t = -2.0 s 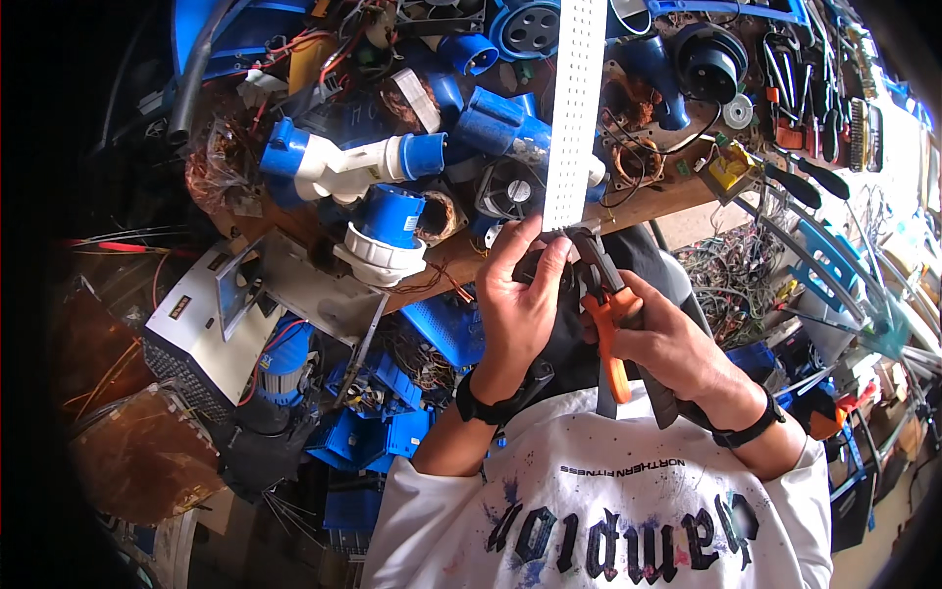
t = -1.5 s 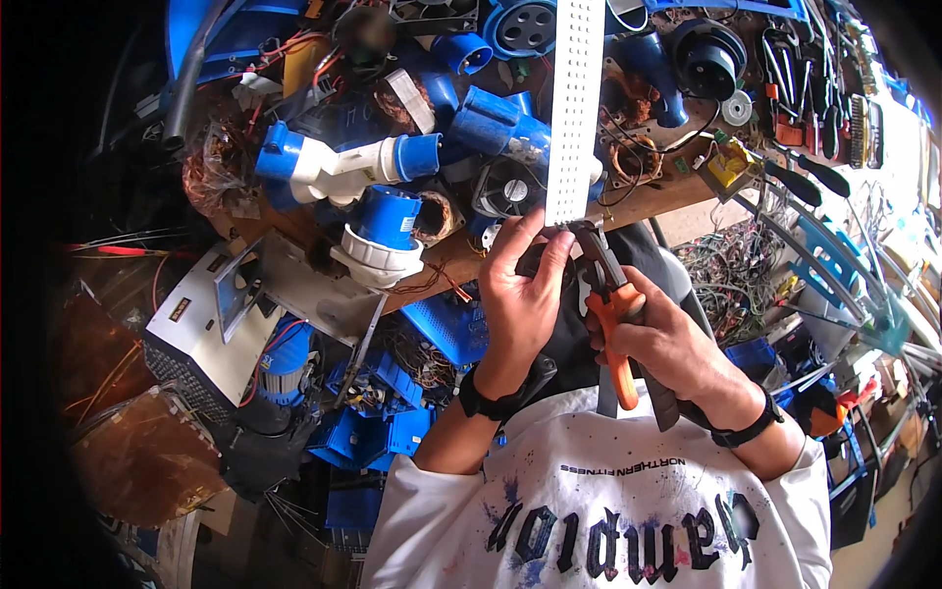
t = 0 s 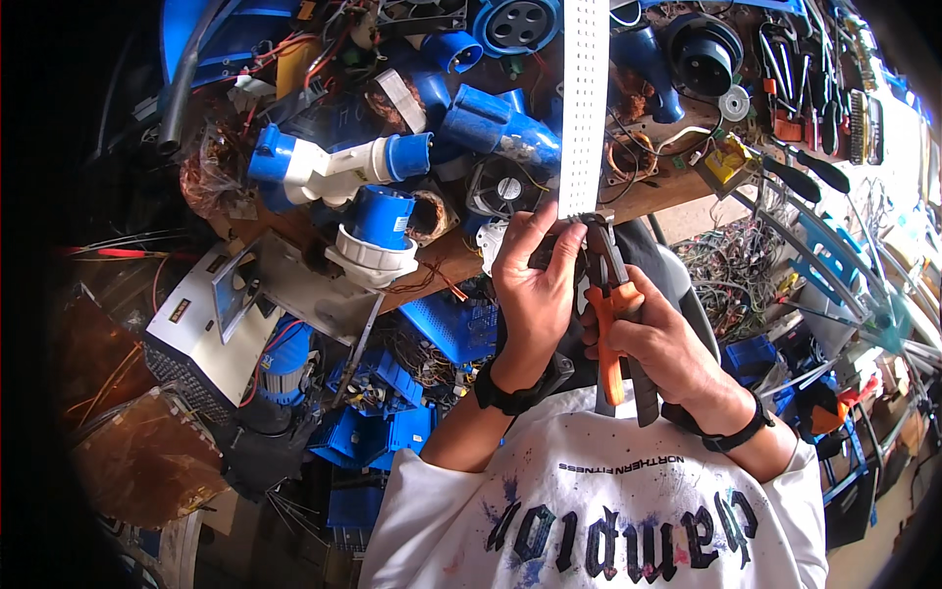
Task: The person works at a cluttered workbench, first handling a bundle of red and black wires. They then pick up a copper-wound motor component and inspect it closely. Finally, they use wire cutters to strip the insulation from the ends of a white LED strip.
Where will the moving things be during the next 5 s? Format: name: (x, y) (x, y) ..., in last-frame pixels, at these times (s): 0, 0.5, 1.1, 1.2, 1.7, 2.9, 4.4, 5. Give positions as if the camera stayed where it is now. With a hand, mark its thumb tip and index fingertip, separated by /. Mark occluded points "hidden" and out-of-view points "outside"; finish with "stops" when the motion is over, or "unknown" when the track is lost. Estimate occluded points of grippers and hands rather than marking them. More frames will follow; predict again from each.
white LED strip with wired black cylindrical housing: (584, 112) (588, 115) (579, 111) (579, 112) (570, 114) (554, 39) outside (506, 1)
orange-handled cutting pliers: (614, 294) (618, 293) (622, 296) (629, 302) (665, 285) (664, 223) (675, 232) (660, 237)
left hand: (574, 232)/(561, 204) (581, 230)/(565, 204) (575, 226)/(558, 193) (575, 226)/(555, 190) (567, 228)/(558, 203) (557, 235)/(555, 221) (485, 195)/(497, 195) (484, 198)/(476, 178)
right hand: (605, 330)/(603, 280) (597, 317)/(603, 283) (601, 327)/(597, 275) (611, 336)/(599, 276) (656, 328)/(630, 277) (632, 252)/(626, 222) (653, 259)/(639, 195) (641, 259)/(628, 211)

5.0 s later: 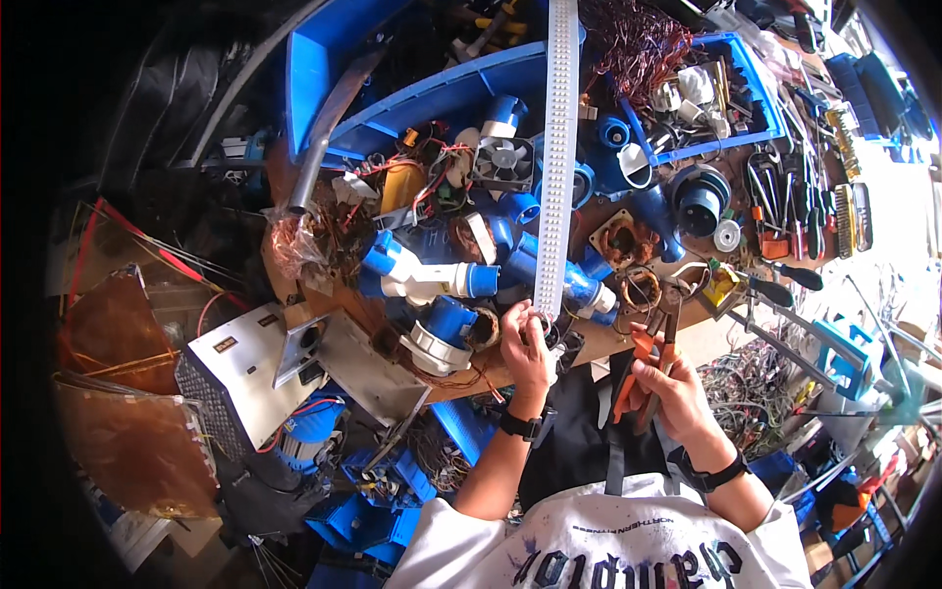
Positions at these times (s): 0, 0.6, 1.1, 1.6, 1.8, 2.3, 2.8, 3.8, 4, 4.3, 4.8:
white LED strip with wired black cylindrical housing: (558, 169) (555, 204) (555, 204) (555, 204) (555, 204) (560, 225) (557, 236) stops
orange-handled cutting pliers: (653, 348) (649, 331) (665, 301) (650, 316) (650, 327) (631, 344) (620, 361) (584, 387) stops
left hand: (530, 318)/(525, 302) (612, 366)/(624, 367) (611, 368)/(622, 376) (595, 368)/(607, 400) (588, 375)/(593, 389) (559, 344)/(531, 313) (553, 349)/(527, 320) (554, 377)/(532, 345) (560, 380)/(536, 349) (559, 381)/(538, 350) (561, 381)/(548, 348)
right hand: (638, 363)/(632, 330) (642, 336)/(637, 306) (661, 329)/(658, 300) (676, 387)/(628, 305) (665, 391)/(624, 314) (651, 396)/(617, 324) (626, 404)/(610, 349) (583, 425)/(572, 371) (584, 425)/(574, 370) (583, 423)/(577, 369) (584, 424)/(585, 369)

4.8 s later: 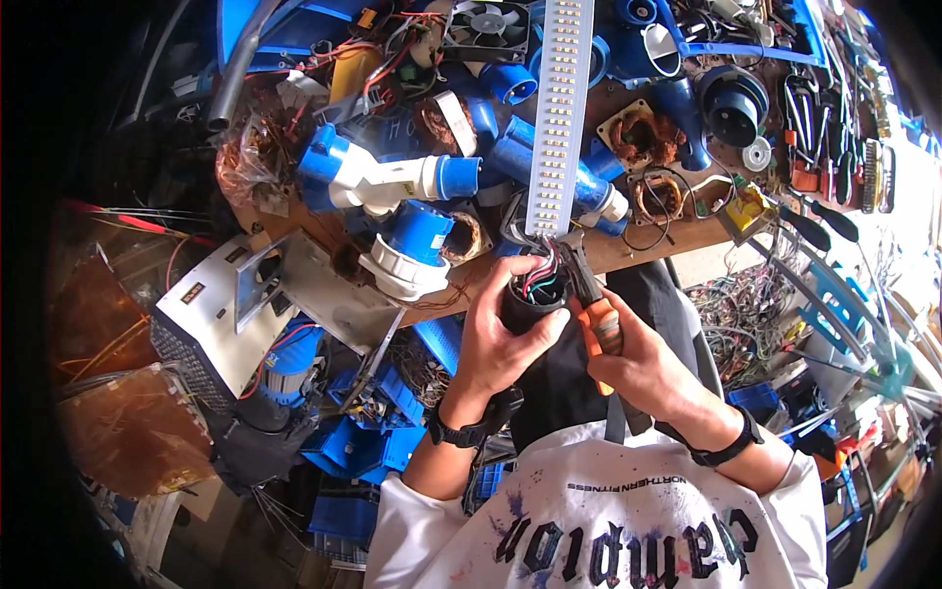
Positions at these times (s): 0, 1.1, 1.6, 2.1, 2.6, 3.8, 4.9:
white LED strip with wired black cylindrical housing: (559, 121) (562, 121) (591, 129) (629, 139) (643, 141) (644, 147) (649, 149)
orange-handled cutting pliers: (598, 315) (601, 314) (627, 310) (665, 313) stops
left hand: (564, 313)/(546, 268) (553, 272)/(549, 264) (573, 254)/(584, 255) (611, 255)/(615, 249) (617, 257)/(622, 250) (627, 255)/(627, 247) (633, 256)/(632, 245)
right hand: (590, 367)/(590, 293) (594, 364)/(589, 292) (623, 358)/(615, 294) (663, 362)/(647, 301) (649, 362)/(643, 293) (649, 355)/(652, 279) (648, 350)/(652, 276)

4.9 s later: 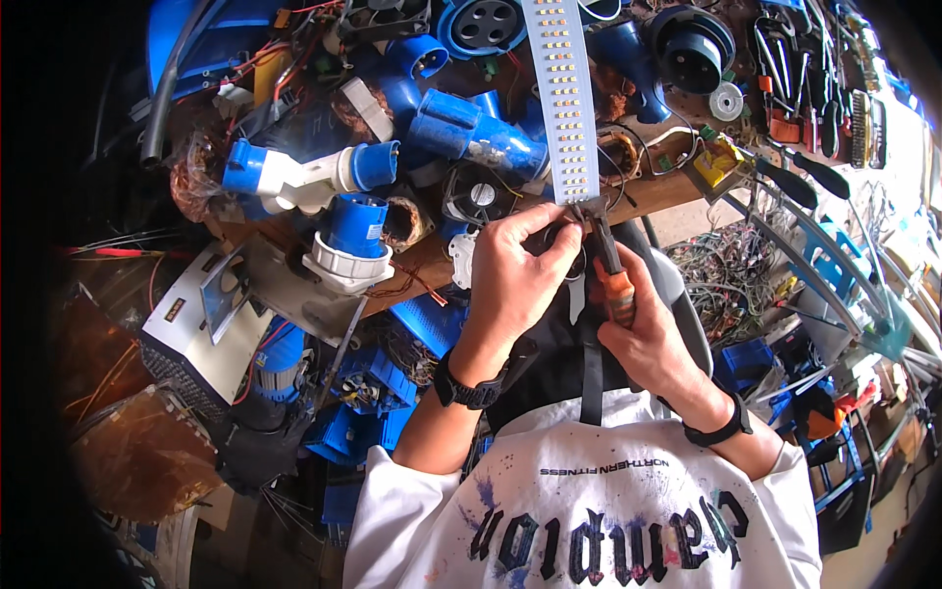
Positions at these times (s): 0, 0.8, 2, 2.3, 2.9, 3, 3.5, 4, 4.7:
orange-handled cutting pliers: (615, 286) (617, 287) (615, 285) (617, 288) (641, 285) (649, 278) (663, 259) (673, 251) (672, 253)
left hand: (576, 226)/(576, 214) (579, 226)/(581, 217) (576, 220)/(581, 214) (577, 222)/(578, 216) (563, 218)/(571, 220) (550, 208)/(569, 218) (527, 206)/(571, 230) (512, 210)/(570, 226) (488, 225)/(561, 235)
right hand: (606, 328)/(606, 244) (603, 330)/(605, 257) (591, 317)/(600, 270) (596, 331)/(592, 279) (638, 324)/(624, 275) (648, 315)/(628, 276) (649, 294)/(641, 276) (653, 273)/(647, 237) (648, 292)/(642, 231)

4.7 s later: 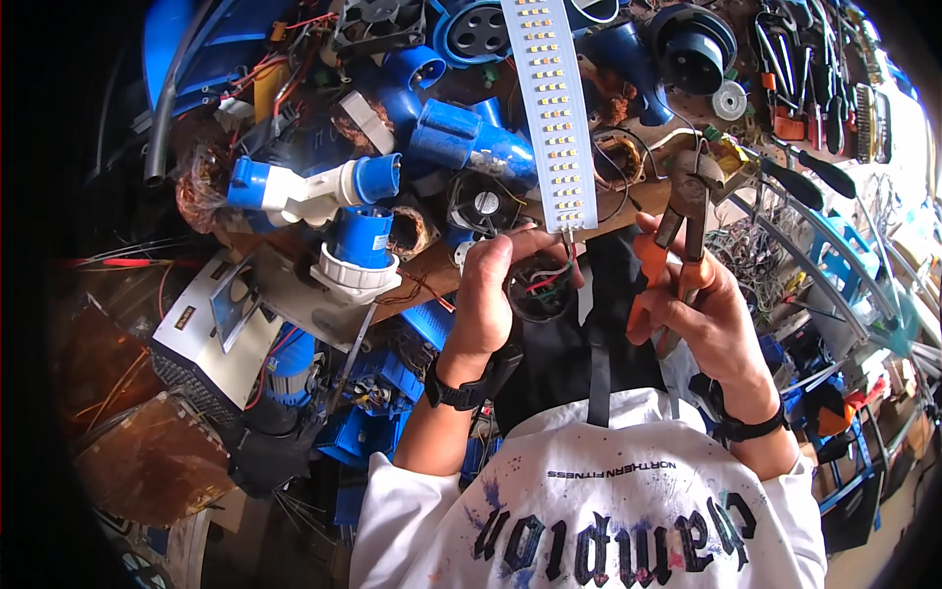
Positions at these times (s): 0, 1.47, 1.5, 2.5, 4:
white LED strip with wired black cylindrical housing: (556, 118) (504, 103) (503, 105) (496, 93) (455, 27)
orange-handled cutting pliers: (676, 261) (664, 235) (664, 233) (696, 223) (749, 222)
left hand: (491, 239)/(564, 245) (454, 252)/(484, 194) (464, 256)/(483, 197) (488, 238)/(516, 217) (555, 161)/(559, 161)
right hand: (651, 301)/(645, 239) (650, 275)/(638, 215) (652, 273)/(641, 213) (680, 254)/(667, 200) (740, 257)/(721, 195)

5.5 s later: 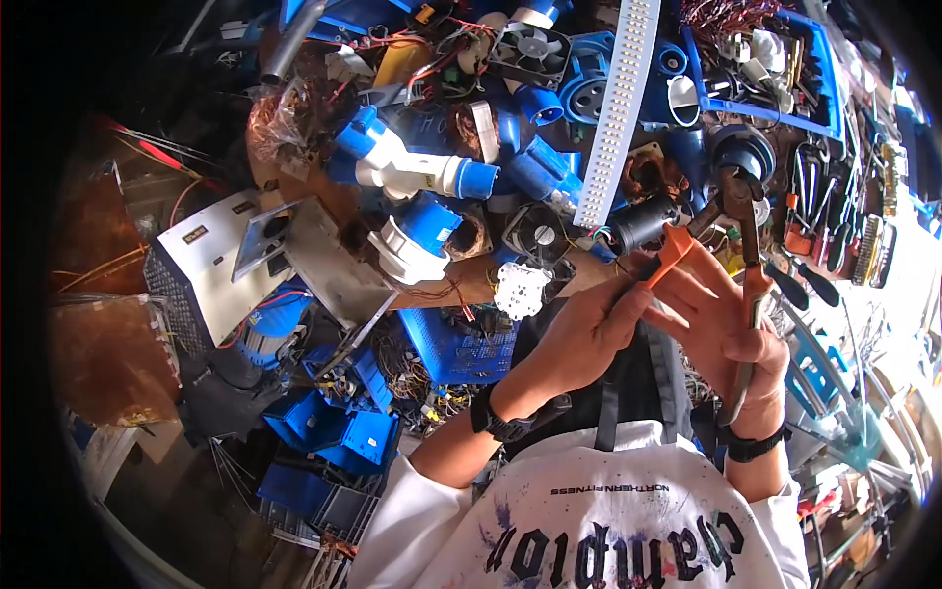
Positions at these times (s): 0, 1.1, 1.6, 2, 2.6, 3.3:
white LED strip with wired black cylindrical housing: (620, 112) (609, 96) (600, 92) (594, 78) (607, 106) (591, 127)
orange-handled cutting pliers: (721, 256) (765, 281) (759, 296) (746, 293) (679, 311) (598, 330)
left hand: (643, 290)/(641, 312) (617, 235)/(607, 236) (613, 241)/(605, 240) (593, 278)/(579, 255) (568, 332)/(550, 267) (546, 338)/(533, 271)
right hand: (739, 348)/(696, 232) (769, 351)/(740, 257) (763, 363)/(734, 271) (746, 367)/(725, 275) (674, 388)/(667, 290) (586, 380)/(581, 326)

